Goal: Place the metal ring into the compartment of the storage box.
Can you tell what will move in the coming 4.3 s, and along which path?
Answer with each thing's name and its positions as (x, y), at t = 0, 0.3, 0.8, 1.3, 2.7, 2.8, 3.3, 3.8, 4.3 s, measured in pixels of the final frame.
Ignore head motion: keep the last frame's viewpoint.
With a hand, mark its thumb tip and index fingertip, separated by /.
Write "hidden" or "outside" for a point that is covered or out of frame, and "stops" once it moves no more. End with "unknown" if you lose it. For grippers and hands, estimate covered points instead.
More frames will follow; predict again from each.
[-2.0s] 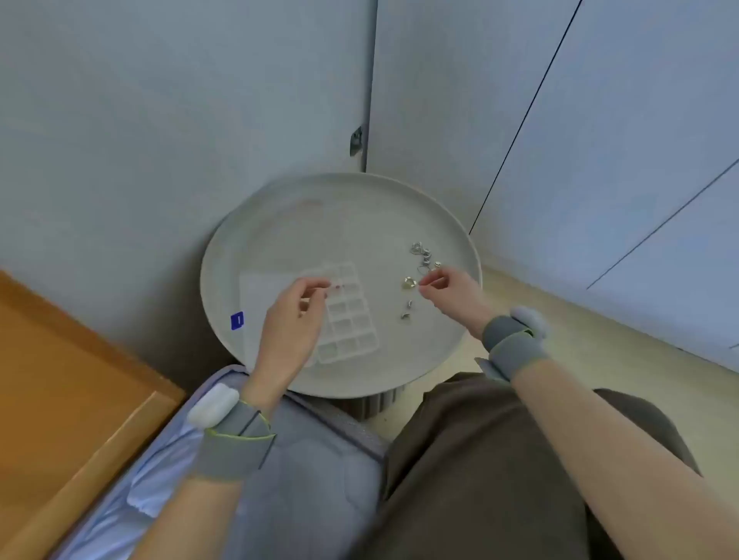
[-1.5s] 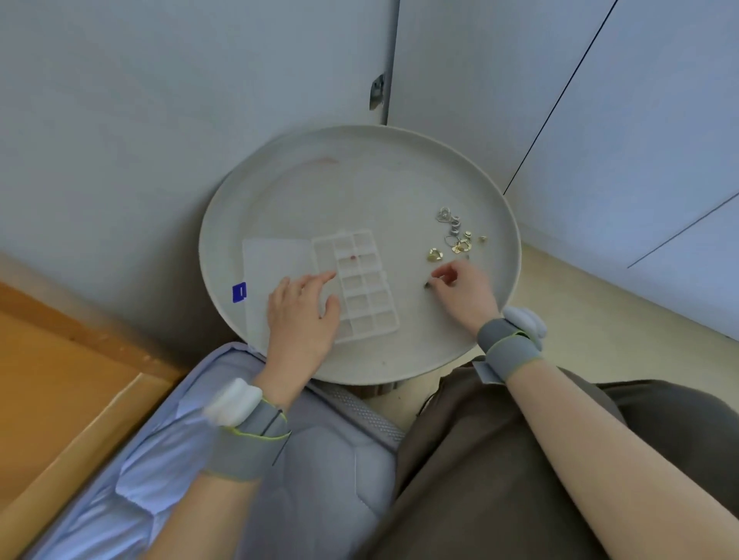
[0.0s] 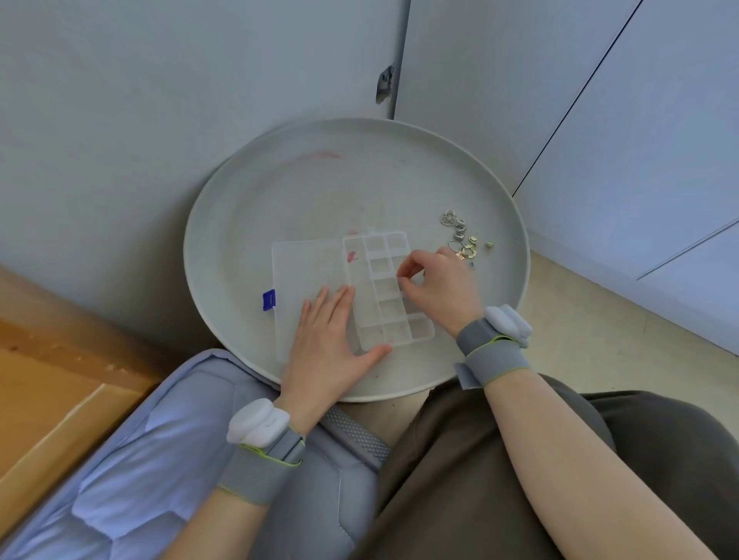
small silver ring: (428, 296) (428, 296) (427, 293) (425, 284) (403, 287) stops
large gold buckle: (435, 261) (435, 261) (435, 261) (435, 261) (435, 245) (439, 236) (396, 228) (379, 244) (381, 247)
left hand: (391, 339)/(350, 276) (391, 338)/(350, 276) (389, 331)/(349, 278) (344, 318)/(340, 276) (349, 315)/(340, 274) (349, 314)/(339, 274) (351, 319)/(339, 276) stops
right hand: (405, 275)/(401, 274) (439, 263)/(432, 257) (431, 296)/(425, 286) (435, 284)/(430, 283) (436, 247)/(434, 246) (442, 238)/(435, 235) (395, 227)/(393, 231) (381, 239)/(382, 243) (459, 232)/(448, 227)

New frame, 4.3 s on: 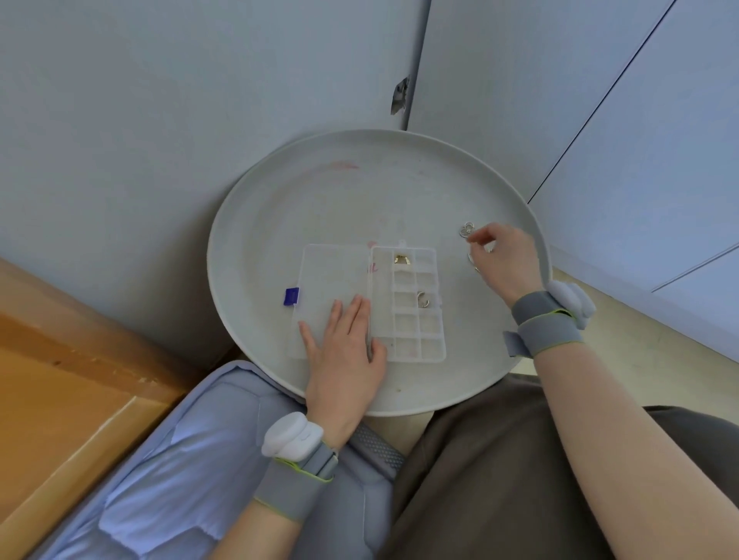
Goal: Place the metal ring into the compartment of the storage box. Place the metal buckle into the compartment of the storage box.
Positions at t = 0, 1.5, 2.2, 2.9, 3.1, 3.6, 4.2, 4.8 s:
large gold buckle: (488, 264) (488, 264) (488, 264) (488, 264) (488, 264) (488, 266) (455, 247) (477, 248)
tiny metal stud: hidden (471, 239) (423, 270) (398, 278) stops
thin silver hoop: (472, 259) (472, 259) (472, 259) (472, 259) (472, 259) (472, 259) (445, 261) (472, 256)
left hand: (373, 333)/(362, 290) (376, 288)/(372, 259) stops
right hand: (480, 245)/(469, 239) (472, 243)/(468, 236) (427, 268)/(430, 263) (414, 262)/(414, 261) (488, 257)/(479, 248) (478, 267)/(473, 265) (465, 241)/(459, 242) (488, 241)/(482, 242)

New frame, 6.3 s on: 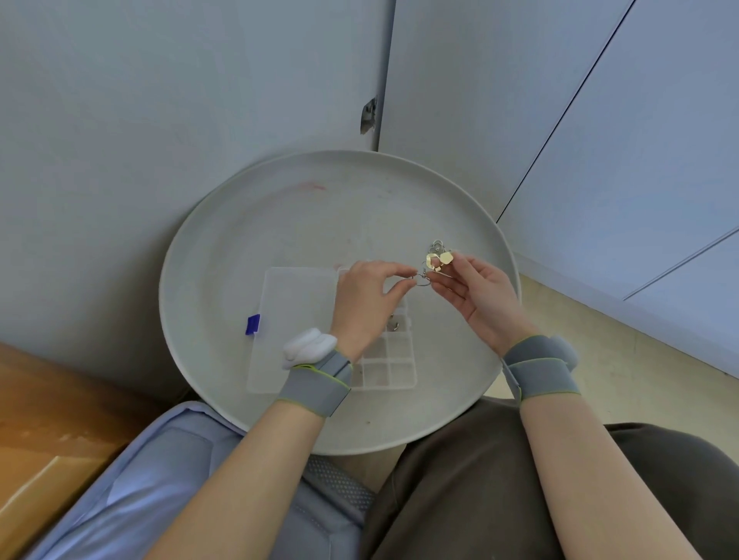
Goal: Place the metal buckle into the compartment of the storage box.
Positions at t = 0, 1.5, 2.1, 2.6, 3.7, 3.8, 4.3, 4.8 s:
large gold buckle: (439, 260) (464, 254) (389, 269) (366, 274) (367, 278) stops
thin silver hoop: (421, 279) (418, 296) stops
left hand: (417, 273)/(418, 268) (419, 292)/(412, 293) (340, 288)/(333, 267) (344, 300)/(333, 269) stops
right hand: (452, 252)/(439, 255) (476, 244)/(463, 246) (401, 255)/(393, 257) (367, 261)/(365, 265) (371, 268)/(372, 270) (373, 269)/(373, 271) (398, 273)/(372, 269) (463, 276)/(459, 248)

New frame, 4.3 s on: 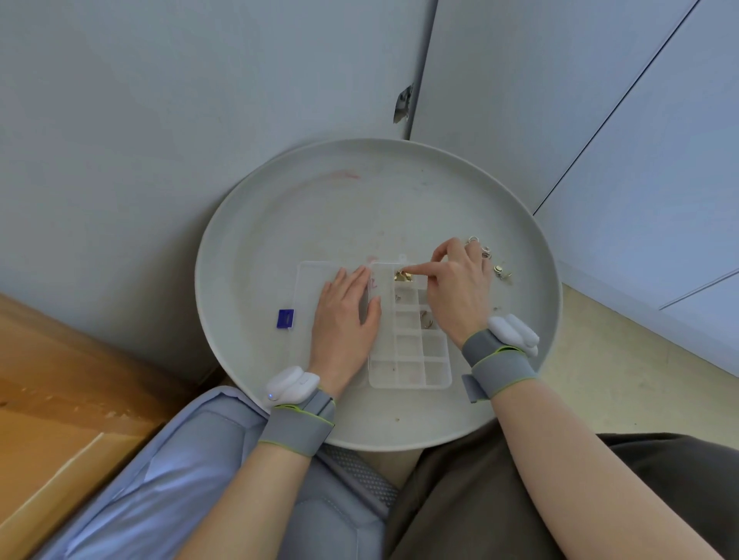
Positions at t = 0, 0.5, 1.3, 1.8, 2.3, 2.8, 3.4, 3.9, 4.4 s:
small round gold piece: (506, 276) hidden hidden (482, 276) (474, 273) (460, 270) (425, 272) stops
right hand: (434, 269)/(407, 263) (501, 275)/(497, 246) (525, 294)/(520, 272) (480, 283)/(479, 274) (479, 263)/(477, 266) (461, 269)/(468, 261) (424, 269)/(426, 266) (513, 268)/(511, 257) (501, 265)/(501, 262)

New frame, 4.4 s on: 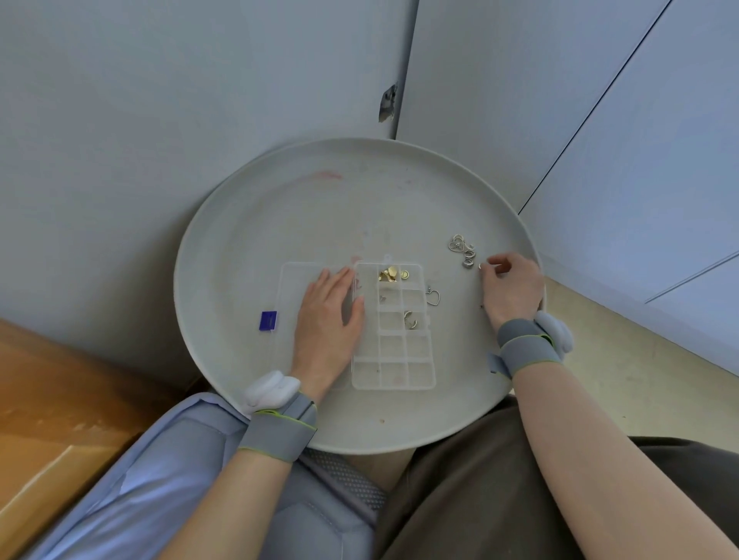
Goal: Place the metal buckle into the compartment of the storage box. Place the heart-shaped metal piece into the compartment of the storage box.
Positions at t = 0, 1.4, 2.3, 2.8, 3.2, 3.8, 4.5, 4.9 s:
small round gold piece: (482, 267) (413, 275) stops
silver heart-shaped piece: (468, 263) (468, 263) (468, 263) (465, 264) (461, 267) (459, 265) (409, 293) (408, 293)
right hand: (486, 263)/(485, 259) (421, 269)/(417, 268) (475, 263)/(473, 254) (467, 267)/(465, 268) (465, 267)/(470, 257) (462, 265)/(482, 250) (409, 296)/(433, 273) (412, 295)/(415, 290)

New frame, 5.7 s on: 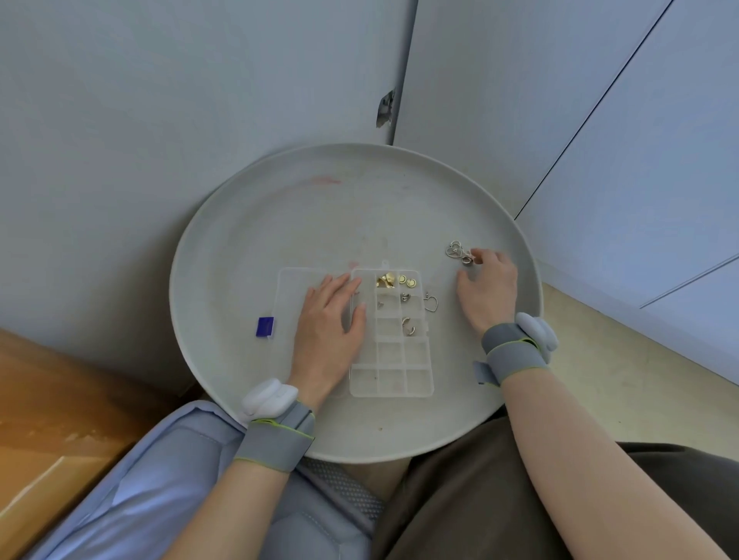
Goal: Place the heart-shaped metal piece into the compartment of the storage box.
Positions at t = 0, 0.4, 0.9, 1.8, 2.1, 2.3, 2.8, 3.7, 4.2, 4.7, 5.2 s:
silver heart-shaped piece: (466, 260) (466, 273) (467, 280) (404, 302) (405, 304) (410, 309) stops
tiny metal stud: (481, 280) (481, 280) (481, 280) (481, 280) (481, 280) (481, 280) (481, 280) (460, 290) (385, 306) (384, 297) (387, 304)
right hand: (467, 271)/(471, 253) (468, 272)/(467, 266) (463, 280)/(464, 277) (403, 298)/(402, 298) (406, 298)/(402, 299) (431, 275)/(427, 271) (487, 281)/(485, 264) (462, 288)/(461, 285) (386, 306)/(386, 303) (386, 293)/(387, 291) (410, 262)/(411, 257)

